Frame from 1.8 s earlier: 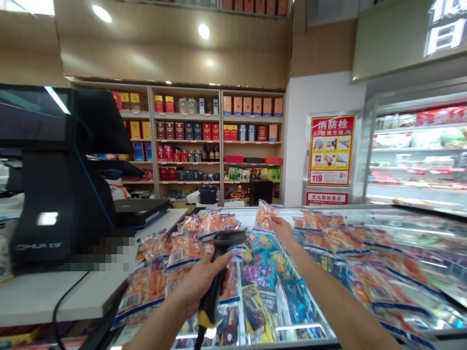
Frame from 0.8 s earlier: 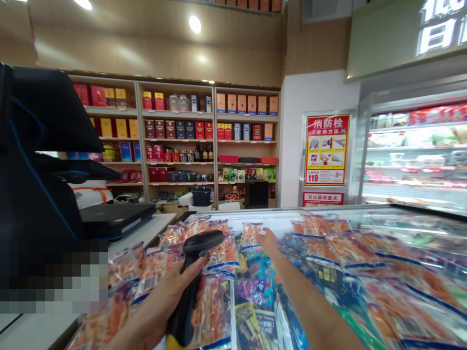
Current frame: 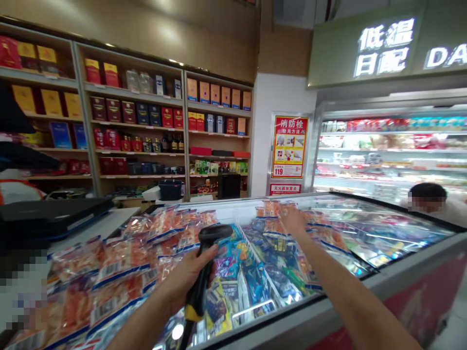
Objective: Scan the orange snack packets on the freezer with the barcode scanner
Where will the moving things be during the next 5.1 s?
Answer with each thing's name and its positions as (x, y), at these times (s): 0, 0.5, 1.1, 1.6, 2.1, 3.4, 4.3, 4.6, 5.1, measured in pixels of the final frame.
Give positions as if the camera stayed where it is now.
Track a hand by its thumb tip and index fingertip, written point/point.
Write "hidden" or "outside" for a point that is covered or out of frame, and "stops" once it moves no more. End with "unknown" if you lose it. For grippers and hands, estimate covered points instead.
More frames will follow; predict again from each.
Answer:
black and yellow barcode scanner: (205, 266) (191, 270) (197, 274) (165, 263) (180, 262) (193, 295) (148, 295) (180, 289) (210, 310)
orange snack packet: (276, 227) (286, 215) (240, 216) (223, 226) (213, 229) hidden hidden hidden hidden
orange snack packet: hidden hidden hidden hidden (289, 227) (262, 228) (210, 249) (214, 250) hidden
orange snack packet: (314, 262) (314, 262) (314, 262) (314, 262) (314, 262) (314, 262) (314, 262) (314, 262) (314, 271)
left hand: (217, 245)/(214, 259) (209, 247)/(202, 260) (215, 250)/(208, 263) (186, 241)/(177, 254) (196, 244)/(191, 257) (214, 266)/(207, 283) (173, 265)/(166, 278) (201, 268)/(195, 284) (232, 287)/(219, 299)
right hand: (282, 214)/(285, 210) (292, 213)/(291, 214) (249, 218)/(248, 219) (234, 225)/(233, 227) (227, 228)/(230, 226) (266, 219)/(266, 219) (223, 238)/(224, 240) (240, 234)/(243, 232) (313, 259)/(324, 265)

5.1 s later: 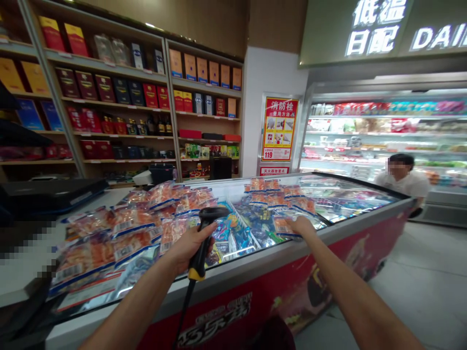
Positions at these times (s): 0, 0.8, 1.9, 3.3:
black and yellow barcode scanner: (204, 238) (184, 243) (190, 219) (192, 222)
orange snack packet: (284, 225) hidden (206, 216) (206, 216)
orange snack packet: hidden hidden (274, 198) (240, 183)
left hand: (219, 224)/(211, 234) (198, 226)/(193, 237) (201, 206)/(196, 218) (206, 207)/(202, 219)

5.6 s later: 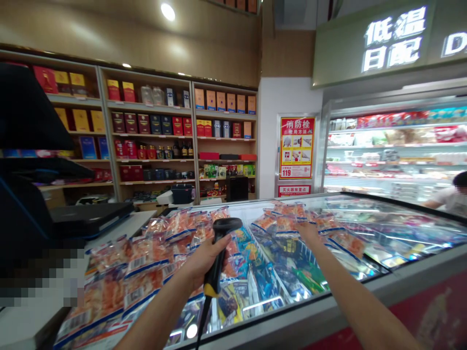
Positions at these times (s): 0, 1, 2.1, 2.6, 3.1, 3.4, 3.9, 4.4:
black and yellow barcode scanner: (218, 253) (191, 254) (217, 241) (213, 249) (216, 256) (217, 252) (173, 248) (182, 245)
orange snack packet: (290, 225) (239, 206) (220, 211) hidden hidden hidden hidden hidden
orange snack packet: (267, 223) hidden hidden (262, 208) (261, 208) (260, 207) (218, 210) (217, 221)
left hand: (231, 237)/(225, 248) (204, 236)/(198, 248) (227, 227)/(223, 238) (226, 231)/(220, 242) (230, 235)/(224, 247) (231, 233)/(225, 245) (186, 229)/(182, 243) (196, 229)/(192, 242)
right hand: (294, 225)/(295, 227) (249, 211)/(249, 213) unknown

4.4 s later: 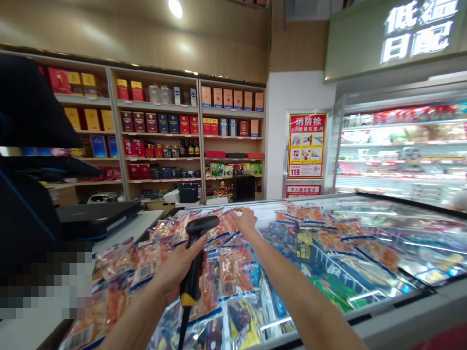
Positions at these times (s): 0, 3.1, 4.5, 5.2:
black and yellow barcode scanner: (195, 256) (321, 251) (339, 239) (310, 230)
orange snack packet: hidden (256, 233) (238, 228) (238, 228)
orange snack packet: hidden (291, 216) (291, 216) (275, 219)
left hand: (209, 237)/(205, 251) (260, 233)/(254, 230) (268, 229)/(263, 223) unknown
right hand: (232, 214)/(236, 213) (313, 234)/(313, 248) (334, 226)/(331, 236) (306, 219)/(302, 228)

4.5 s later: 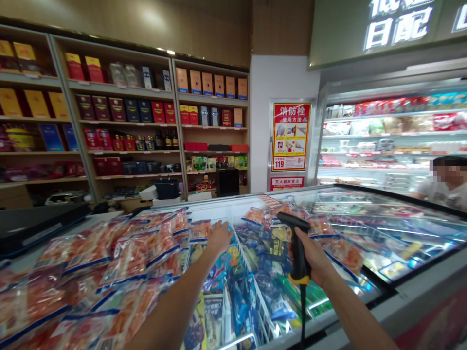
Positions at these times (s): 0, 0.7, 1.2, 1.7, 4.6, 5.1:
black and yellow barcode scanner: (298, 245) (271, 233) (261, 248) (258, 250) (166, 320) (148, 337)
orange snack packet: (255, 216) (235, 221) (218, 226) (209, 251) (206, 260) (206, 260)
orange snack packet: hidden hidden hidden (300, 251) (282, 247) (263, 234)
right hand: (294, 230)/(292, 241) (269, 220)/(265, 230) (257, 227)/(252, 241) (255, 230)/(252, 244) (279, 241)/(279, 235) (268, 228)/(267, 226)

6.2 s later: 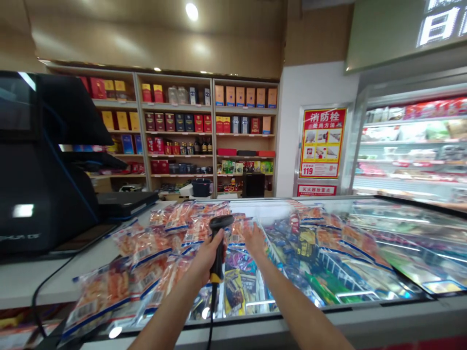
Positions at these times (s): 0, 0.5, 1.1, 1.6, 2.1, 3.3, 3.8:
black and yellow barcode scanner: (217, 247) (227, 248) (234, 252) (258, 246) (258, 242) (235, 234) (237, 235)
orange snack packet: (239, 230) (254, 233) stops
orange snack packet: (332, 223) (332, 223) (332, 223) (374, 222) (320, 205) (272, 210) (262, 213)
left hand: (225, 229)/(225, 241) (234, 236)/(233, 246) (241, 238)/(242, 252) (266, 234)/(265, 245) (265, 230)/(264, 241) (243, 222)/(241, 233) (244, 222)/(243, 234)
right hand: (246, 228)/(254, 222) (264, 230)/(271, 223) (359, 228)/(371, 234) (355, 229)/(364, 234) (306, 208)/(306, 210) (276, 213)/(275, 214) (266, 219)/(269, 211)

